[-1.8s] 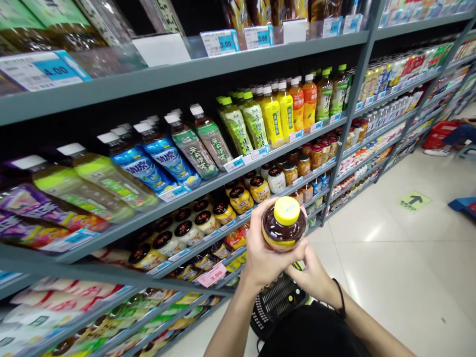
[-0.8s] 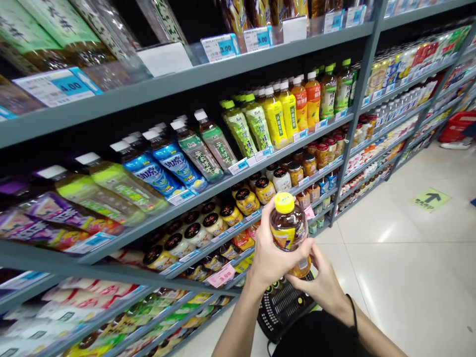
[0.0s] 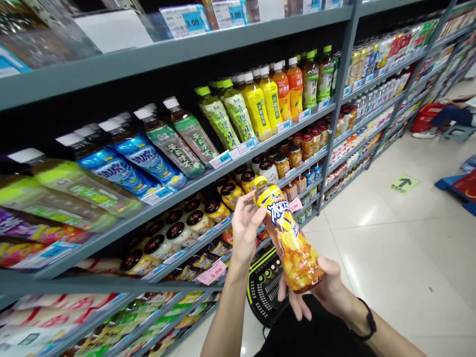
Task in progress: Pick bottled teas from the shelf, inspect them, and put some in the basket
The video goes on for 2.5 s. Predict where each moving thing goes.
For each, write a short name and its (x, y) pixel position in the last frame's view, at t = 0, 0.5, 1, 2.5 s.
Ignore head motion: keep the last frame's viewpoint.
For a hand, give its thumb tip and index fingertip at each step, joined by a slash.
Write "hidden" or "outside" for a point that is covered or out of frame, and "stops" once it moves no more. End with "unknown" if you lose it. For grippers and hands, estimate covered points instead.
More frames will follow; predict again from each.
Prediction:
yellow-capped iced tea bottle: (287, 236) (276, 228) (264, 224) (264, 231)
left hand: (265, 209)/(257, 196) (241, 208)/(242, 195) (232, 213)/(238, 187) (238, 202)/(245, 204)
right hand: (316, 256)/(280, 268) (284, 274)/(296, 221) (301, 255)/(286, 240) (284, 230)/(259, 256)

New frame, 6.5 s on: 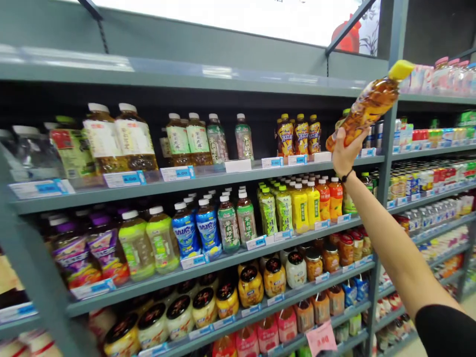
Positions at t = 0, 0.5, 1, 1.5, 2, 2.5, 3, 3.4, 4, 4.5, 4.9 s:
yellow-capped iced tea bottle: (366, 109) outside outside outside outside outside outside outside outside outside outside
right hand: (340, 134)/(361, 125) outside outside outside outside outside outside outside outside outside outside

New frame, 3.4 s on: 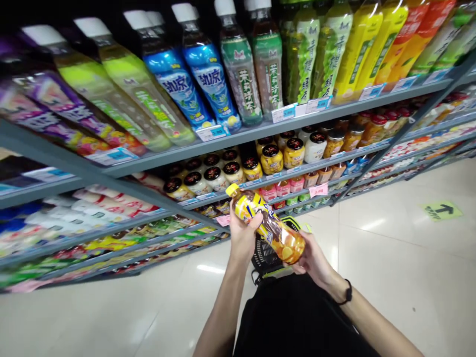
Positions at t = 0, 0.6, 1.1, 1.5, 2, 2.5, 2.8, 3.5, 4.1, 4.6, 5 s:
yellow-capped iced tea bottle: (268, 225) (259, 231) (257, 232) (259, 237) (250, 236) (255, 235) (265, 236) (263, 239) (261, 237) (269, 241) (286, 254)
left hand: (264, 215)/(246, 199) (224, 209)/(236, 197) (222, 208)/(235, 201) (220, 210)/(236, 203) (222, 205)/(228, 205) (218, 211)/(228, 212) (228, 210)/(235, 214) (233, 210)/(243, 209) (236, 210)/(240, 215) (241, 214)/(247, 223) (272, 248)/(270, 263)
right hand: (296, 230)/(280, 254) (276, 255)/(289, 237) (281, 255)/(291, 238) (279, 263)/(291, 251) (276, 242)/(268, 256) (289, 236)/(271, 252) (299, 229)/(288, 285) (289, 250)/(279, 252) (279, 261)/(280, 236) (294, 246)/(285, 246) (301, 242)/(299, 251)

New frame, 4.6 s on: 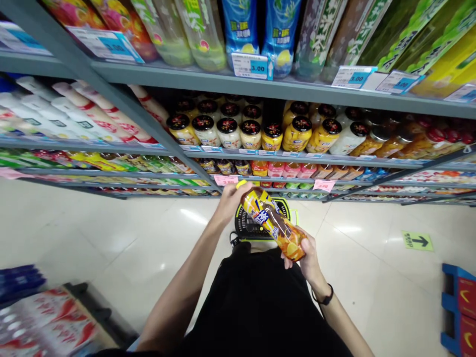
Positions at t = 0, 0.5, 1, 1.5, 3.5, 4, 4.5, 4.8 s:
yellow-capped iced tea bottle: (273, 221) (274, 233) (254, 223) (261, 230) hidden hidden hidden hidden
yellow-capped iced tea bottle: hidden hidden hidden hidden hidden hidden outside (278, 223)
left hand: (253, 182)/(254, 194) (263, 224)/(256, 236) (255, 226)/(249, 229) (256, 232)/(254, 232) unknown
right hand: (299, 236)/(285, 230) (291, 228)/(285, 235) (288, 281)/(287, 289) (273, 297)/(272, 296) unknown

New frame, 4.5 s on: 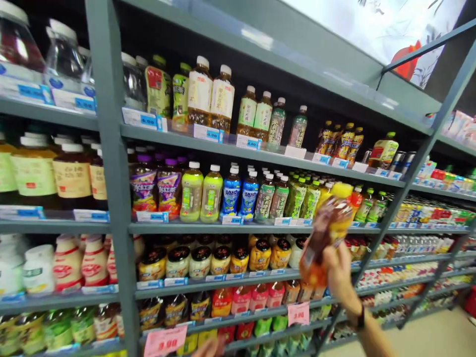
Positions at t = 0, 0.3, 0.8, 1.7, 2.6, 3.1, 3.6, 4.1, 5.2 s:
yellow-capped iced tea bottle: (326, 234) (251, 343) (248, 315) (234, 348) (251, 343) (247, 340) (221, 334) (212, 337) outside
left hand: (235, 299)/(235, 296) (252, 298)/(253, 276) (264, 324)/(241, 273) outside/(239, 299) outside/(233, 299) (254, 347)/(230, 295) (201, 290)/(201, 303) (172, 291)/(193, 294) (213, 335)/(216, 346)
right hand: (322, 244)/(317, 234) (250, 355)/(252, 318) outside/(239, 350) unknown

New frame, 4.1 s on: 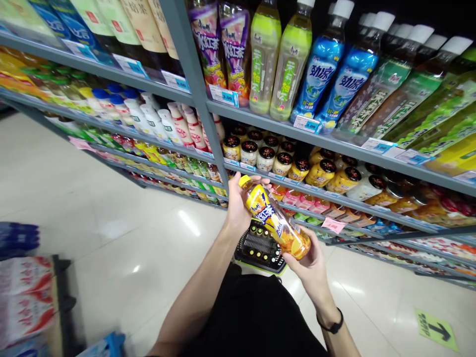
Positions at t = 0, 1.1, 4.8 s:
yellow-capped iced tea bottle: (274, 217) (282, 236) hidden
left hand: (243, 170)/(259, 180) (271, 212)/(272, 217) unknown
right hand: (282, 252)/(296, 229) (307, 234)/(294, 255) unknown

